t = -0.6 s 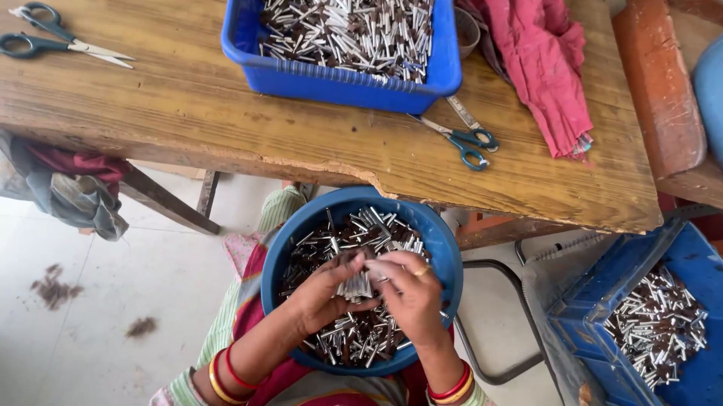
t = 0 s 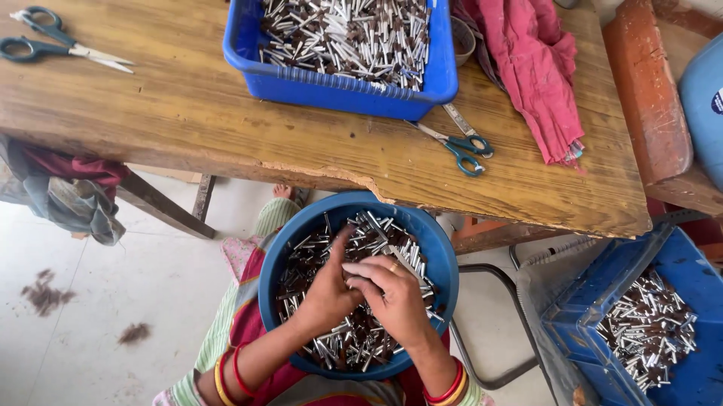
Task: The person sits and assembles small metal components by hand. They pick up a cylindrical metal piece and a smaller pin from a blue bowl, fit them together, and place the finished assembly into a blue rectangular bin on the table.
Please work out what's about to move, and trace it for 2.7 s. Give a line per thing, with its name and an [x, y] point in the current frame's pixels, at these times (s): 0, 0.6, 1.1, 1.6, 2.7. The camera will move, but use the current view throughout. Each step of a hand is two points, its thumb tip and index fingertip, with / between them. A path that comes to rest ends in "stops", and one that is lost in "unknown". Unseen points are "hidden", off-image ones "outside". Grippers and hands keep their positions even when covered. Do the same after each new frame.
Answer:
bunch of small silver metal pins: [355, 284] [371, 290] [387, 261] [366, 314] [354, 305]
left hand: [361, 290]/[347, 227] [371, 313]/[375, 241] [362, 314]/[380, 284] [386, 342]/[388, 258] [365, 299]/[370, 260]
right hand: [352, 285]/[348, 263] [344, 305]/[366, 278] [407, 238]/[407, 254] [367, 294]/[380, 302] [333, 323]/[337, 258]

